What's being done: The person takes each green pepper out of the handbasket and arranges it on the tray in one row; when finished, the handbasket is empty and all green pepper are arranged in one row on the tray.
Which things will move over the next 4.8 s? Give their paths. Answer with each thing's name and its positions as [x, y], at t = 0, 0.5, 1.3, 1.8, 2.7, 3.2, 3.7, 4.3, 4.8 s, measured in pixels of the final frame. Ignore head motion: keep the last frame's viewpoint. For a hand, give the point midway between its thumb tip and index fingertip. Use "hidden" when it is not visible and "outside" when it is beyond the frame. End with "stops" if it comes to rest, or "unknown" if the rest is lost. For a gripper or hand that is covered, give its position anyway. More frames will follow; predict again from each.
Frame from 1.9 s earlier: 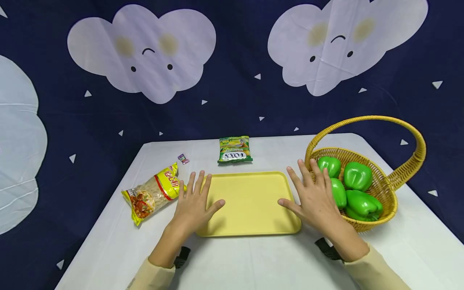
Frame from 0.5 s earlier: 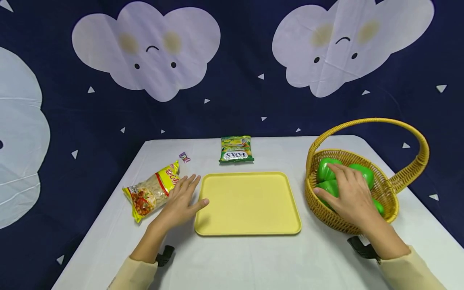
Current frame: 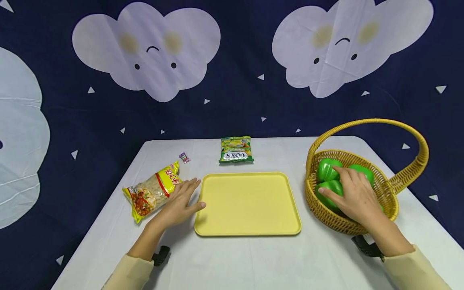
green bell pepper: [330, 193] [330, 193] [330, 193] [330, 193] [330, 194] [332, 195] [335, 190] [331, 180] [309, 181]
left hand: [203, 192] [202, 196] [201, 204] [200, 207] stops
right hand: [329, 179] [329, 180] [329, 182] [328, 183] [330, 186] [333, 188] [339, 184] [337, 181] [316, 179]

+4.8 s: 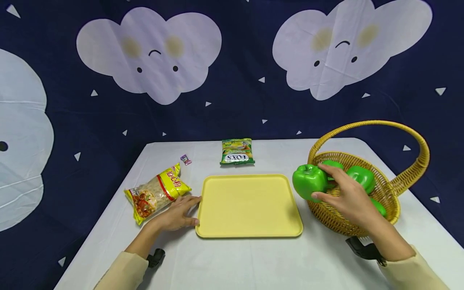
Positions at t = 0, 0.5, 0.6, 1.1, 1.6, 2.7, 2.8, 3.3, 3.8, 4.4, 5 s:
green bell pepper: [310, 182] [289, 183] [286, 184] [271, 187] [257, 189] [234, 197] [232, 197] [225, 195] [219, 197] [212, 198] [208, 199]
right hand: [316, 181] [297, 182] [293, 183] [278, 187] [264, 188] [240, 195] [238, 195] [230, 194] [224, 195] [218, 196] [213, 197]

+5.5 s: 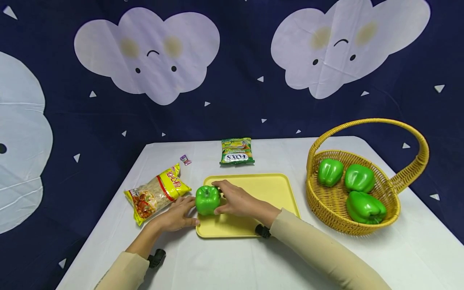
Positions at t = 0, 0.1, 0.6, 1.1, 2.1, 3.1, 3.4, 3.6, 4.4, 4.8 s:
right hand: [214, 198] [214, 198] [219, 198] [233, 194] [277, 183] [334, 189] [347, 192] [354, 195] [358, 206] [358, 209]

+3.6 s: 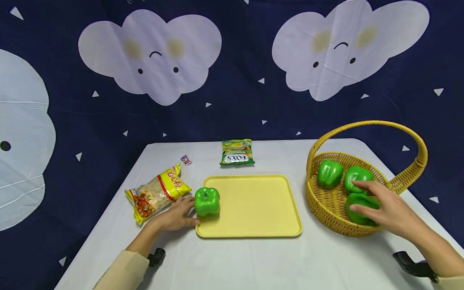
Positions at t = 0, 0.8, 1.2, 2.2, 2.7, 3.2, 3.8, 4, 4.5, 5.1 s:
green bell pepper: [363, 209] [362, 209] [362, 209] [354, 207] [351, 206] [351, 206] [350, 204] [349, 202] [345, 195] [317, 189]
right hand: [353, 196] [358, 207] [358, 210] [357, 205] [353, 205] [351, 205] [351, 201] [353, 199] [350, 193] [323, 188]

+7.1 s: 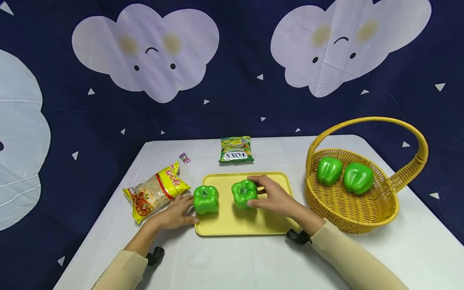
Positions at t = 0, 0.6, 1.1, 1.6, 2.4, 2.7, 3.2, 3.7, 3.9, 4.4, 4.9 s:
green bell pepper: [245, 194] [236, 197] [233, 197] stops
right hand: [248, 190] [239, 193] [236, 194] [235, 194] [243, 190] [251, 185] [273, 177] [302, 173] [313, 171] [332, 163] [332, 159]

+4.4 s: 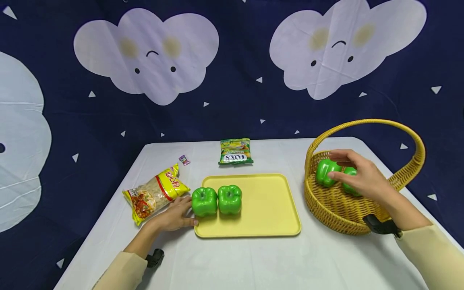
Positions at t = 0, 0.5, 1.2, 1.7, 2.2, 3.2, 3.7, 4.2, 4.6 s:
green bell pepper: [328, 173] [328, 173] [328, 173] [328, 172] [328, 172] [321, 183] stops
right hand: [330, 164] [330, 161] [330, 160] [330, 163] [329, 165] [324, 173] [325, 176] [323, 178] [323, 180]

